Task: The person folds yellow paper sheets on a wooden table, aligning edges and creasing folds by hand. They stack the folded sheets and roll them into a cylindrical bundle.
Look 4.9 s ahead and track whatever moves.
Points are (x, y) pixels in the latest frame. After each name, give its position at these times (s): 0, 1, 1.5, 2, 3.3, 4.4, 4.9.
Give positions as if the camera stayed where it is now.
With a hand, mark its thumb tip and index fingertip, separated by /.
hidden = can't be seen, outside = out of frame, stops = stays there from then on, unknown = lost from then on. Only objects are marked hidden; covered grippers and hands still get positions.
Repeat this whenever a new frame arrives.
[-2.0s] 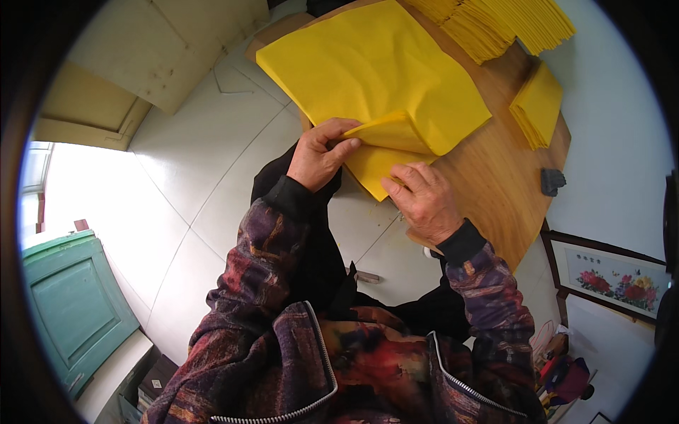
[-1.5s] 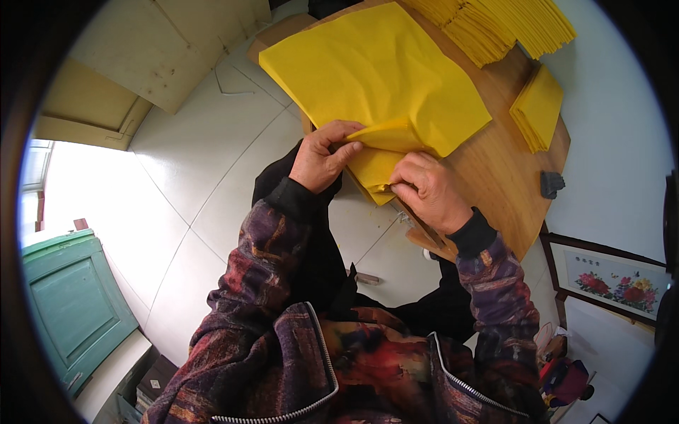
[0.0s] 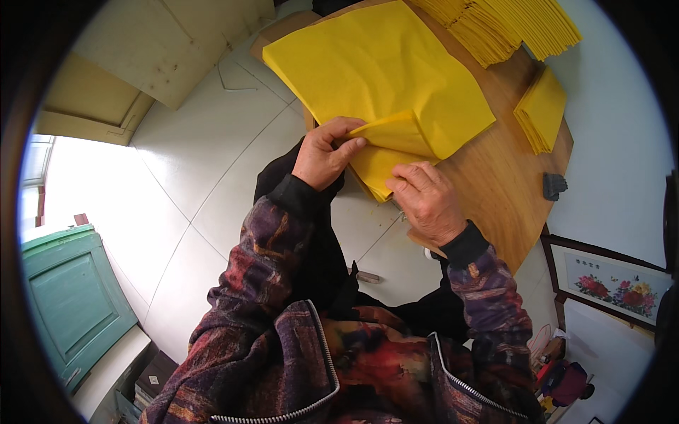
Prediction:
right hand: (402, 192)/(396, 184) (408, 172)/(411, 173) (422, 137)/(428, 133) (403, 191)/(402, 188) (406, 189)/(405, 189) (406, 187)/(410, 185) (406, 189)/(411, 187)

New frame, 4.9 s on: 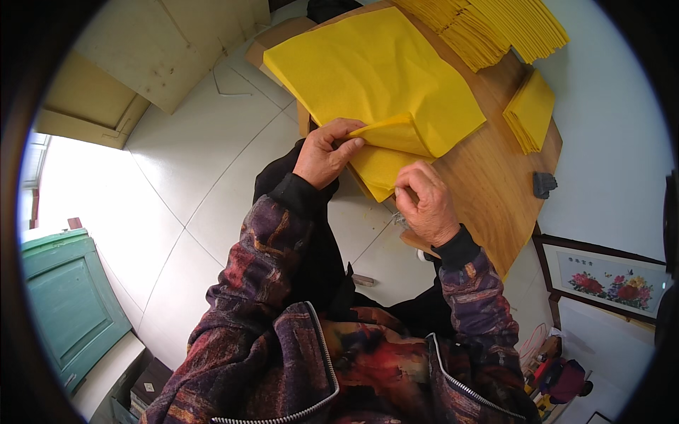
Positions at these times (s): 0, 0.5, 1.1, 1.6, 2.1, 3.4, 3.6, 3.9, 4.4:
right hand: (400, 189)/(405, 186) (410, 166)/(413, 165) (398, 197)/(400, 185) (390, 198)/(392, 190) (423, 189)/(429, 188) (401, 200)/(397, 190) (399, 192)/(396, 185) (402, 184)/(403, 180) (402, 180)/(405, 177)

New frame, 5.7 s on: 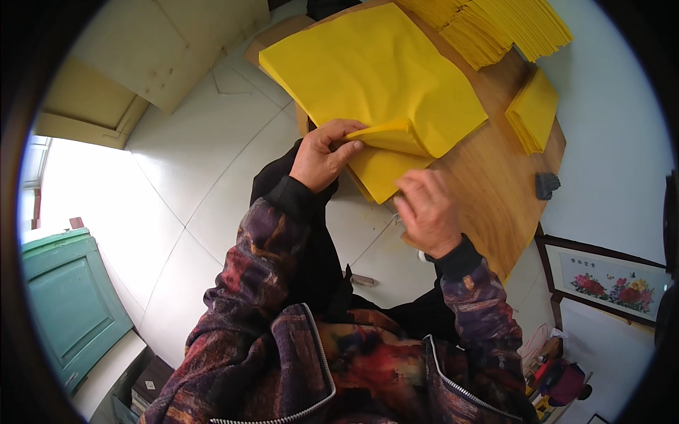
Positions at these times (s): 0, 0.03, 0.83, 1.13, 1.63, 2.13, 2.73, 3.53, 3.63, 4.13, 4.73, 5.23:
bunch of yellow paper sheets: (375, 85) (374, 85) (375, 86) (374, 86) (375, 87) (376, 87) (374, 86) (380, 81) (381, 82) (384, 79) (461, 165) (479, 199)
thick stack of unfolded yellow sheets: (377, 176) (377, 176) (377, 176) (377, 176) (377, 176) (377, 176) (377, 176) (377, 176) (377, 176) (377, 176) (383, 63) (361, 74)
left hand: (359, 145)/(363, 134) (359, 145)/(363, 134) (360, 145)/(364, 135) (360, 145)/(363, 134) (357, 145)/(362, 134) (357, 144)/(363, 134) (358, 145)/(363, 137) (355, 153)/(359, 140) (355, 152)/(358, 141) (346, 148)/(346, 107) (308, 112)/(294, 79) (291, 100)/(289, 76)
right hand: (401, 197)/(402, 186) (400, 198)/(399, 187) (403, 186)/(405, 181) (409, 167)/(415, 165) (410, 184)/(411, 173) (399, 192)/(396, 185) (402, 184)/(403, 178) (406, 157)/(419, 133) (403, 167)/(426, 125) (405, 156)/(407, 146) (471, 236)/(477, 235) (482, 268)/(488, 267)

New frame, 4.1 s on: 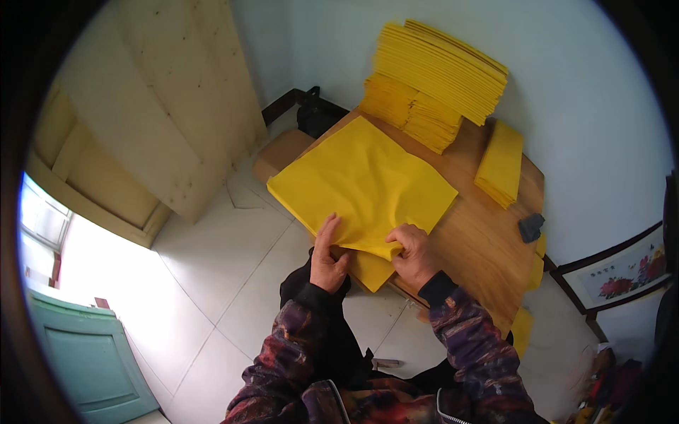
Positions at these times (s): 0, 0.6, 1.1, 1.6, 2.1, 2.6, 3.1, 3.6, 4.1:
bunch of yellow paper sheets: (364, 191) (443, 242) (467, 265) (470, 262) (469, 265) (474, 272) (471, 266) (467, 266) (464, 276)
thick stack of unfolded yellow sheets: (371, 271) (352, 181) (346, 186) (345, 166) (360, 174) stops
left hand: (346, 253)/(340, 221) (312, 227)/(297, 201) (298, 216)/(293, 196) (305, 197)/(296, 182) (365, 250)/(371, 221) (411, 296)/(430, 282) (424, 300)/(435, 294) (434, 311)/(437, 298) (430, 318)/(437, 305)
right hand: (393, 250)/(392, 242) (469, 299)/(473, 296) (487, 323)/(492, 320) (487, 321)/(490, 318) (483, 327)/(483, 317) (481, 347)/(486, 332) (462, 321)/(461, 318) (461, 314)/(464, 308) (443, 331)/(451, 319)

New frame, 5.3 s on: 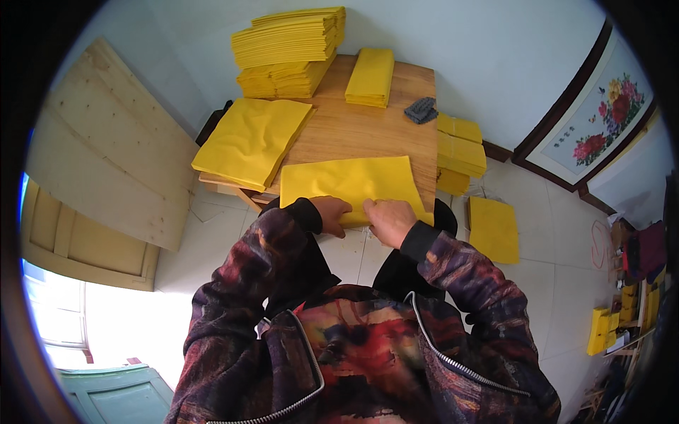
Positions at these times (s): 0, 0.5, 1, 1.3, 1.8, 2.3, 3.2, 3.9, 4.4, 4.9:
bunch of yellow paper sheets: (351, 191) (336, 202) (334, 219) (332, 231) (332, 247) (324, 240) (303, 226) (314, 241) (306, 229) (321, 119)
left hand: (342, 236)/(342, 221) (332, 235)/(335, 220) (333, 237)/(337, 226) (316, 239)/(322, 229) (331, 251)/(337, 237) (329, 255)/(333, 236) (331, 243)/(337, 228) (325, 259)/(328, 242) (329, 240)/(331, 233) (360, 160)/(338, 115)
right hand: (373, 230)/(379, 215) (373, 245)/(378, 224) (375, 244)/(377, 228) (379, 249)/(381, 227) (374, 248)/(374, 227) (365, 255)/(364, 235) (360, 258)/(360, 235) (365, 266)/(365, 246) (352, 262)/(352, 241) (347, 176)/(354, 158)

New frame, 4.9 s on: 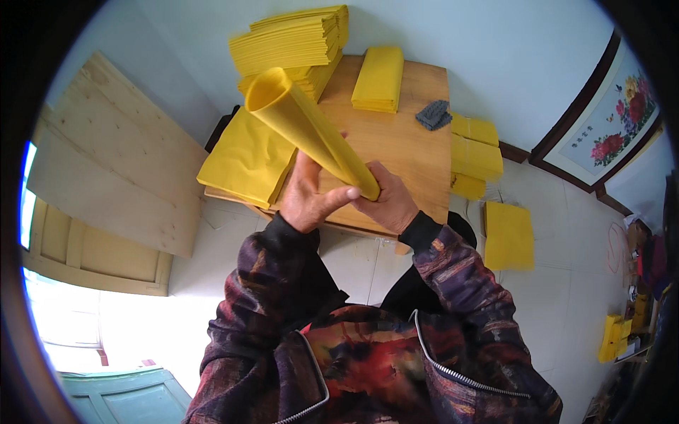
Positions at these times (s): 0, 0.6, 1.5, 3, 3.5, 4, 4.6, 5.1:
bunch of yellow paper sheets: (318, 138) (387, 136) (359, 147) (425, 165) (369, 134) (414, 134) (399, 135) (410, 138)
left hand: (360, 188)/(336, 133) (393, 182)/(389, 167) (381, 191)/(381, 167) (320, 226)/(318, 193) (401, 184)/(390, 155) (400, 191)/(385, 165) (396, 201)/(377, 169) (385, 227)/(374, 182)
right hand: (351, 197)/(358, 177) (356, 194)/(361, 170) (363, 229)/(365, 211) (433, 139)/(430, 138) (352, 156)/(361, 139) (369, 170)/(378, 162) (370, 180)/(377, 168) (365, 197)/(366, 184)

